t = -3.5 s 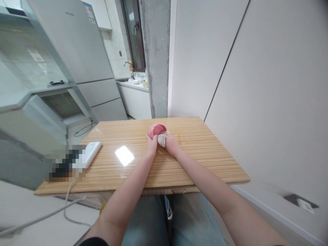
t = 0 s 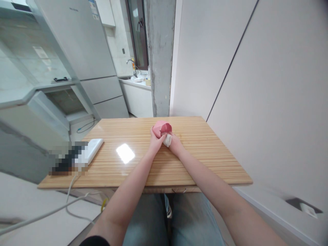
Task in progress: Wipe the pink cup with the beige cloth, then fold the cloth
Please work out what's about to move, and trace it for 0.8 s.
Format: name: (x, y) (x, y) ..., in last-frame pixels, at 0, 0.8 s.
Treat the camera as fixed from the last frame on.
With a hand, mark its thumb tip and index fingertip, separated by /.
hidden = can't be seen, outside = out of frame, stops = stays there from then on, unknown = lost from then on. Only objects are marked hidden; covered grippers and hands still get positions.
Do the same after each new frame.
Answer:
beige cloth: (168, 140) (175, 133)
left hand: (165, 133)/(155, 127) (154, 132)/(153, 128)
right hand: (164, 139)/(160, 135) (169, 135)/(167, 128)

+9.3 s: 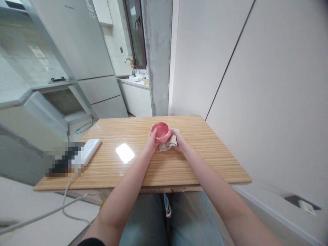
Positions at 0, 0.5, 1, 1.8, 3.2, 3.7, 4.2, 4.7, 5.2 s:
pink cup: (161, 133) (160, 133) (161, 134) (162, 133) (202, 129) stops
beige cloth: (171, 141) (171, 141) (171, 142) (174, 138) (172, 139) (167, 139) (166, 139) (167, 138) (164, 138)
left hand: (158, 128)/(159, 126) (156, 129)/(156, 128) (160, 132)/(160, 130) (156, 130)/(158, 128) (168, 147)/(171, 146) (159, 131)/(156, 132) unknown
right hand: (171, 129)/(165, 130) (170, 130)/(167, 131) (170, 131)/(168, 130) (172, 129)/(167, 130) (210, 126)/(208, 126) (176, 135)/(176, 128) (183, 135)/(185, 128) (183, 138)/(181, 133) (181, 138)/(180, 135)

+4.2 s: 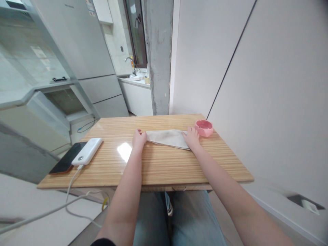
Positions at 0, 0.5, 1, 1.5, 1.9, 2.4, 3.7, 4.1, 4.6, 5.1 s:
pink cup: (204, 128) (204, 128) (204, 128) (204, 128) (204, 128) (204, 128) (204, 128) (204, 128) (201, 125) (186, 120)
beige cloth: (167, 138) (168, 137) (165, 137) (164, 132) (170, 140) (206, 149) (219, 150) stops
right hand: (184, 134)/(186, 127) (184, 137)/(182, 132) (182, 137)/(181, 134) (174, 140)/(173, 135) (174, 136)/(171, 132) (206, 146)/(208, 146) (166, 136)/(165, 137) (166, 136)/(165, 138) (196, 126)/(201, 120) (182, 127)/(182, 126)

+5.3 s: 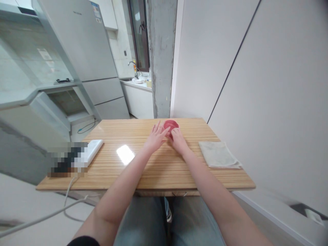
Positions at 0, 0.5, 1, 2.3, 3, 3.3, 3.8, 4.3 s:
pink cup: (171, 127) (131, 125) (117, 130) stops
beige cloth: (219, 154) (219, 154) (219, 154) (130, 151) (108, 154) stops
left hand: (165, 139)/(168, 130) (136, 132)/(134, 130) (124, 135)/(121, 133) (121, 148)/(121, 138) (167, 138)/(169, 137) (169, 141)/(173, 138) (169, 141)/(173, 139) (127, 131)/(122, 131)
right hand: (168, 136)/(168, 136) (176, 132)/(177, 126) (177, 133)/(176, 128) (167, 139)/(165, 137) (171, 137)/(169, 130) (169, 138)/(165, 135) (168, 138)/(165, 135) (169, 134)/(171, 128)

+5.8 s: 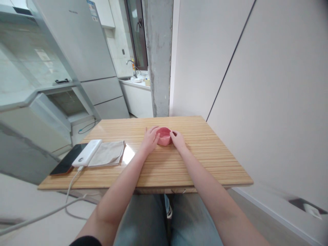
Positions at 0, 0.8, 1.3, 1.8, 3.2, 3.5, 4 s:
pink cup: (163, 136) (163, 136) (162, 134) (161, 132) (158, 128) stops
beige cloth: (107, 153) (141, 156) (164, 139) (165, 134) (165, 134) (166, 134) (163, 137)
left hand: (156, 134)/(159, 129) (144, 149)/(137, 142) (163, 128)/(162, 124) (158, 132)/(159, 131) (159, 130)/(155, 129) (160, 132)/(156, 127) (158, 134)/(155, 126)
right hand: (170, 132)/(167, 132) (170, 132)/(168, 131) (164, 136)/(163, 133) (163, 141)/(163, 135) (162, 138)/(160, 136) stops

